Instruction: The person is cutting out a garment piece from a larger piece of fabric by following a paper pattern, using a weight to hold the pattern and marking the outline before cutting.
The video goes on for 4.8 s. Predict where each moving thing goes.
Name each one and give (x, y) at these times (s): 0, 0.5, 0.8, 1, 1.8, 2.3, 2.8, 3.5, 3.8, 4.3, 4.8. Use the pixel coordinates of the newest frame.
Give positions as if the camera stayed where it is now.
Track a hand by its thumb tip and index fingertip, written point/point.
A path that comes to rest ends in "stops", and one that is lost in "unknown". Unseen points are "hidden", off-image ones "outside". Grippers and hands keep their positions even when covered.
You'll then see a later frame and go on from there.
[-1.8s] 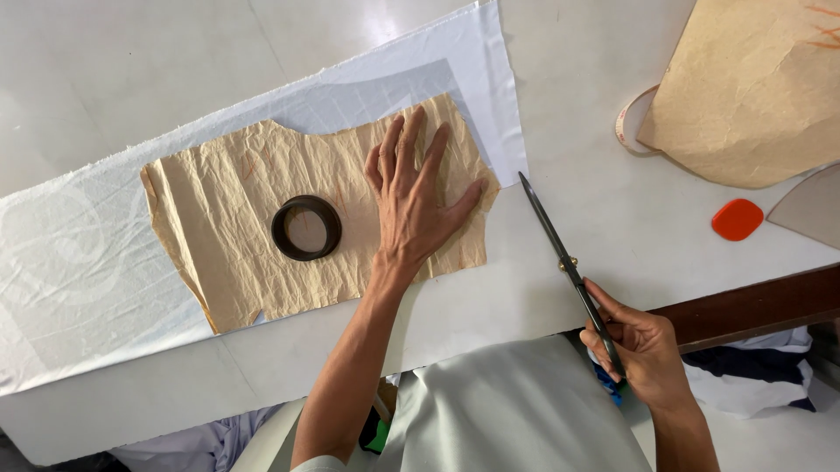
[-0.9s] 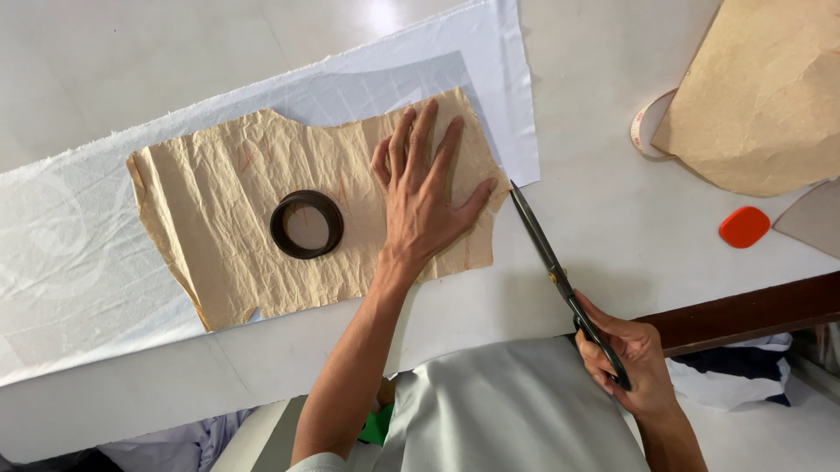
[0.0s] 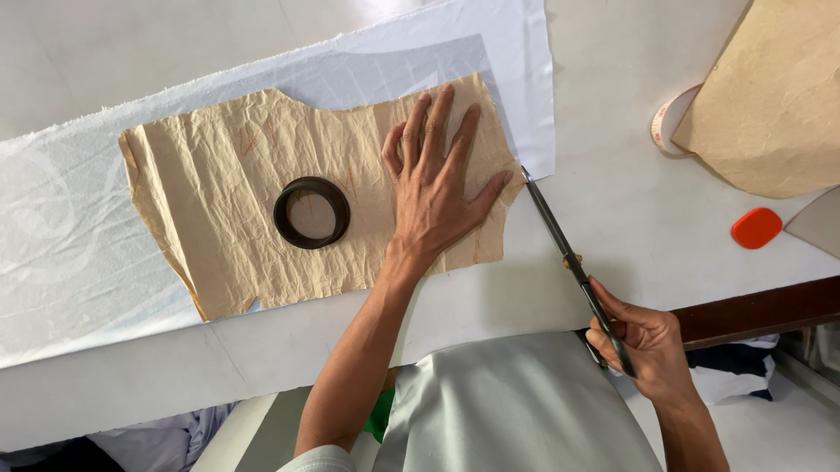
black tailor's scissors: (572, 261) (567, 252) (561, 240) (559, 241) (547, 222) (543, 210) (539, 196) (537, 186) (533, 176) (528, 166) (521, 147)
left hand: (504, 172)/(477, 111) (507, 170)/(482, 109) (505, 169)/(482, 107) (506, 168)/(482, 105) (511, 169)/(484, 105) (511, 166)/(485, 103) (511, 166)/(485, 103) (514, 166)/(485, 103) (511, 166)/(484, 102) (512, 166)/(485, 102) (514, 164)/(464, 92)
right hand: (589, 335)/(588, 281) (582, 329)/(587, 273) (575, 318)/(580, 260) (576, 320)/(581, 264) (557, 298)/(562, 241) (556, 288)/(559, 229) (548, 273)/(556, 216) (553, 263)/(557, 209) (549, 256)/(552, 196) (542, 239)/(544, 187) (533, 222)/(536, 170)

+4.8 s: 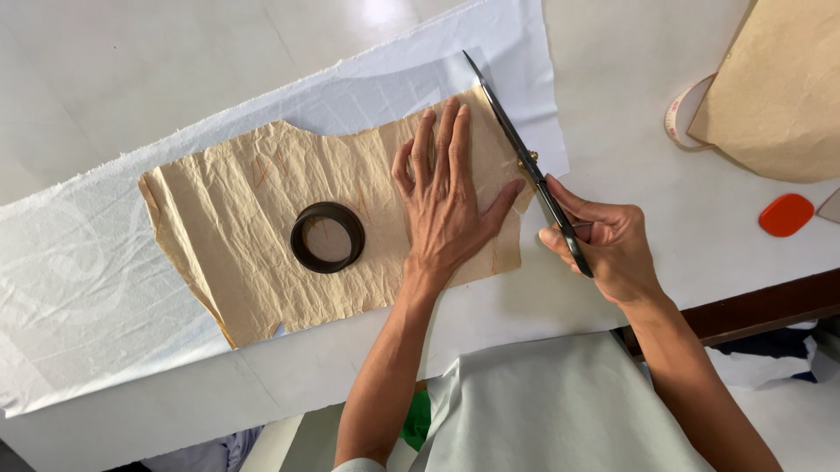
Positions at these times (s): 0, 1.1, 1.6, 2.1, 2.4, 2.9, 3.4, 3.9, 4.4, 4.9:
black tailor's scissors: (528, 159) (503, 121) (521, 106) (630, 83) (632, 44) (599, 39) (605, 30) (580, 40) (559, 52) (553, 59)
wedge-shaped white fabric scrap: (520, 79) (520, 79) (523, 62) (576, 47) stops
left hand: (522, 176)/(465, 112) (518, 185)/(477, 119) (523, 186)/(477, 123) (511, 186)/(470, 127) (507, 186)/(467, 128) (501, 186)/(461, 130) (504, 186)/(463, 130) (504, 187)/(461, 129) (498, 188)/(465, 142) (501, 189)/(458, 157)
right hand: (546, 234)/(545, 180) (518, 200)/(528, 144) (536, 186)/(550, 127) (716, 139)/(677, 85) (743, 59)/(676, 31) (710, 34)/(631, 17) (724, 25)/(648, 4) (700, 38)/(620, 15) (672, 54)/(596, 27) (662, 64)/(586, 36)

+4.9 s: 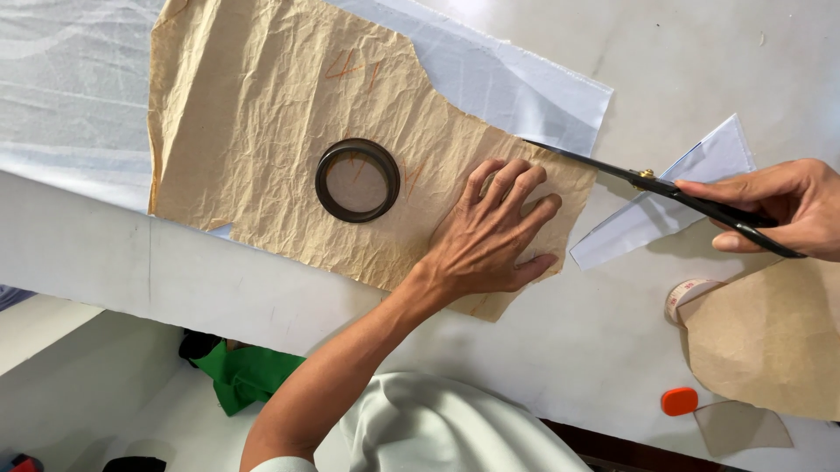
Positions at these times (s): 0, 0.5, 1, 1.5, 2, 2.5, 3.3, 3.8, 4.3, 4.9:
black tailor's scissors: (646, 181) (634, 178) (624, 176) (609, 176) (602, 170) (597, 174) (568, 172) (556, 175) (541, 175) (522, 180)
left hand: (552, 255)/(548, 205) (552, 258)/(543, 206) (550, 257)/(542, 206) (557, 274)/(541, 210) (449, 151)/(426, 98) (448, 152)/(424, 99) (440, 153)/(420, 103) (436, 149)/(420, 95) (433, 140)/(411, 85) (410, 115)/(409, 88)
right hand: (718, 250)/(684, 186) (707, 251)/(673, 185) (698, 249)/(665, 183) (678, 250)/(647, 184) (673, 242)/(642, 179) (664, 252)/(635, 183) (621, 253)/(604, 186) (595, 260)/(588, 189) (570, 263)/(568, 195) (537, 268)/(550, 203)

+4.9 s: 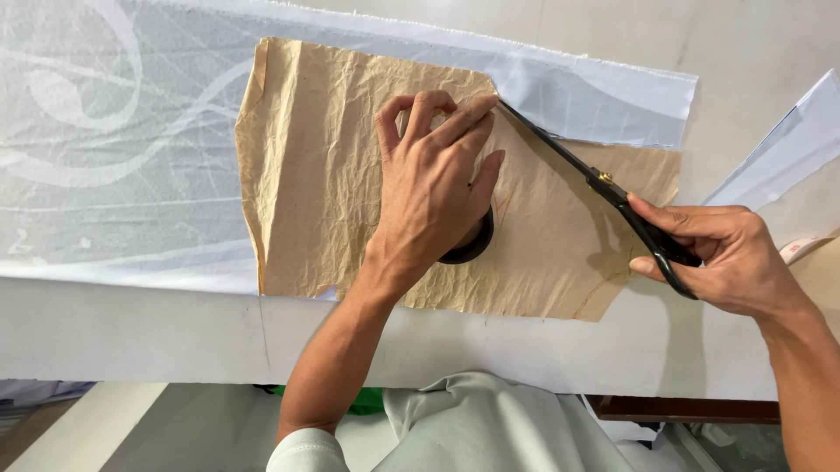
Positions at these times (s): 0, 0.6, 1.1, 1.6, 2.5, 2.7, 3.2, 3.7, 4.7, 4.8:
black tailor's scissors: (601, 182) (583, 186) (574, 189) (561, 183) (527, 169) (527, 163) (672, 291) (738, 345) (611, 87) (605, 78)
curved white and gray fabric scrap: (608, 104) (608, 104) (608, 104) (608, 104) (608, 104) (608, 104) (642, 98) (479, 360) hidden hidden
left hand: (495, 153)/(489, 127) (492, 150)/(487, 124) (472, 132)/(475, 101) (468, 130)/(476, 104) (478, 129)/(482, 101) (482, 129)/(486, 103) (607, 91)/(620, 18) (446, 417)/(424, 433) (274, 352)/(294, 363) (275, 354)/(296, 362)
right hand: (637, 268)/(637, 200) (604, 273)/(610, 207) (585, 278)/(599, 210) (564, 272)/(582, 207) (521, 253)/(542, 193) (514, 248)/(539, 192) (621, 363)/(670, 322) (681, 410)/(732, 368) (701, 140)/(650, 92) (699, 132)/(650, 84)

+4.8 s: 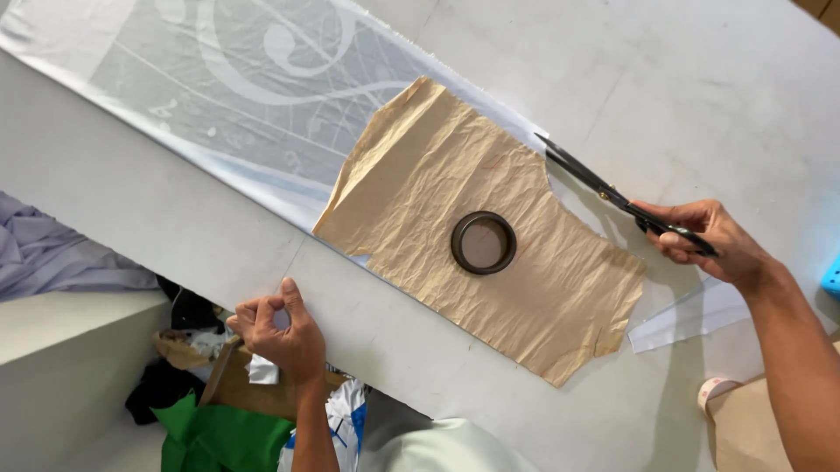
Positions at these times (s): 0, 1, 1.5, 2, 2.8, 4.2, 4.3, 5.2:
black tailor's scissors: (608, 193) (587, 174) (580, 167) (561, 154) (538, 137) (496, 103) (494, 102) (465, 81)
right hand: (660, 243)/(634, 209) (628, 225)/(613, 190) (620, 218)/(604, 183) (599, 208)/(586, 171) (577, 191)/(565, 154) (531, 156)/(522, 119) (531, 156)/(520, 117) (505, 132)/(490, 93)

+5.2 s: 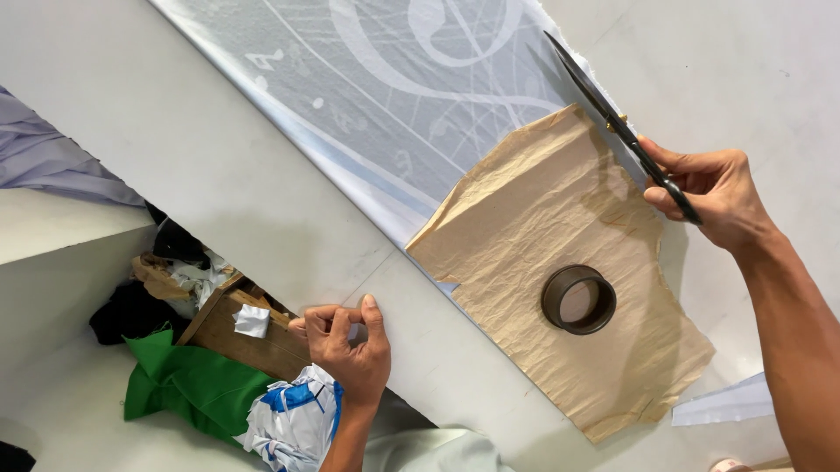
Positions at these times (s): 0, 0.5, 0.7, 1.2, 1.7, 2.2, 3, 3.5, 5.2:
black tailor's scissors: (617, 123) (600, 97) (601, 94) (585, 70) (594, 91) (586, 75) (570, 52) (592, 57) (586, 395)
left hand: (366, 298)/(368, 325) (368, 298)/(368, 324) (367, 298)/(368, 323) (369, 300)/(369, 320) (370, 301)/(369, 325) (370, 300)/(369, 327) (369, 301)/(368, 327) (368, 301)/(367, 327) (210, 325)/(195, 345)
right hand: (647, 196)/(639, 145) (622, 170)/(619, 121) (625, 168)/(621, 119) (607, 145)/(606, 91) (618, 169)/(617, 114) (607, 152)/(608, 99) (591, 127)/(591, 71) (622, 133)/(614, 78) (493, 404)/(515, 387)

